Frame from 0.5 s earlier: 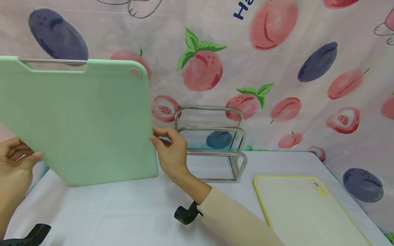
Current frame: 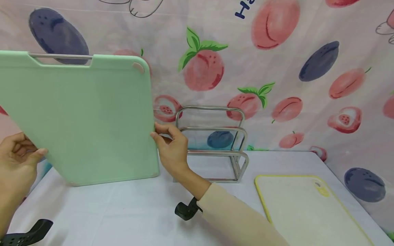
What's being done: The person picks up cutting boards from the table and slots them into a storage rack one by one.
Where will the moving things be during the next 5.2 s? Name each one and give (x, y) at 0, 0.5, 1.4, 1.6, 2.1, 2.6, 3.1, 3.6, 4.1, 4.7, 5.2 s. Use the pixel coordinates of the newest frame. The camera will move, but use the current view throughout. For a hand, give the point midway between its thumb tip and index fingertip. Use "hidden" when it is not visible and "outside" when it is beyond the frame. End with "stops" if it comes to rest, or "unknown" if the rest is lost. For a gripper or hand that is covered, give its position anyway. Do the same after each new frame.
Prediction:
green cutting board: (87, 121) (90, 119) (95, 116) (94, 112) (95, 107) (102, 103) (112, 100) (119, 94) (126, 93) (136, 94) (137, 95)
left hand: (42, 140) (48, 139) (53, 138) (53, 135) (59, 133) (67, 129) (74, 122) (78, 116) (87, 116) (98, 116) (100, 117)
right hand: (154, 130) (155, 126) (159, 121) (161, 118) (164, 112) (170, 111) (176, 111) (181, 109) (187, 108) (194, 107) (196, 107)

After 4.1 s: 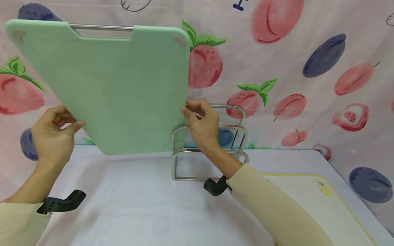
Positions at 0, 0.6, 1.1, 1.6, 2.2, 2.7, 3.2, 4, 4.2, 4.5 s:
green cutting board: (121, 92) (131, 92) (132, 93) (141, 93) (150, 91) (153, 90) (153, 90) (158, 91) (160, 91) (164, 91)
left hand: (82, 116) (93, 116) (95, 116) (103, 116) (111, 111) (114, 110) (116, 110) (118, 109) (119, 110) (123, 109)
right hand: (184, 106) (192, 105) (193, 105) (201, 104) (207, 104) (209, 103) (209, 101) (213, 102) (215, 103) (218, 103)

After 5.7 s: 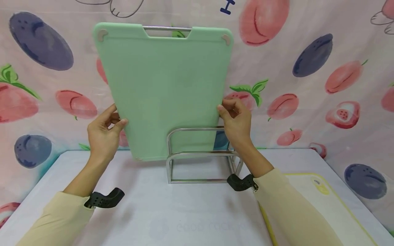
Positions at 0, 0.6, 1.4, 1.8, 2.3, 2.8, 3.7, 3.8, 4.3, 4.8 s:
green cutting board: (169, 94) (174, 95) (179, 95) (182, 95) (186, 96) (192, 96) (199, 98) (199, 98) (198, 96) (195, 95)
left hand: (127, 111) (132, 110) (136, 109) (138, 109) (141, 108) (146, 108) (153, 108) stops
right hand: (220, 105) (225, 105) (228, 106) (230, 107) (232, 108) (236, 111) (241, 113) (242, 113) (243, 111) (241, 107)

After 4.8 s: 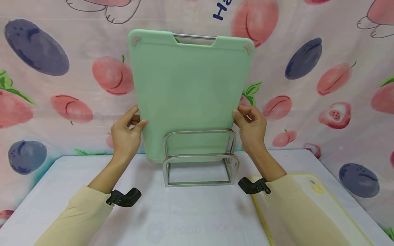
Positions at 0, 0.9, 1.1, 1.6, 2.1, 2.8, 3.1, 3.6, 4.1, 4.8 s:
green cutting board: (190, 98) (193, 98) (194, 98) (199, 99) (199, 98) (200, 96) (200, 96) (201, 96) (203, 96) (206, 97)
left hand: (147, 113) (150, 113) (151, 113) (154, 112) (154, 112) (157, 112) (157, 113) (158, 112) (160, 112) (164, 111)
right hand: (235, 110) (238, 109) (239, 110) (242, 111) (242, 110) (245, 108) (245, 108) (245, 107) (248, 107) (249, 105)

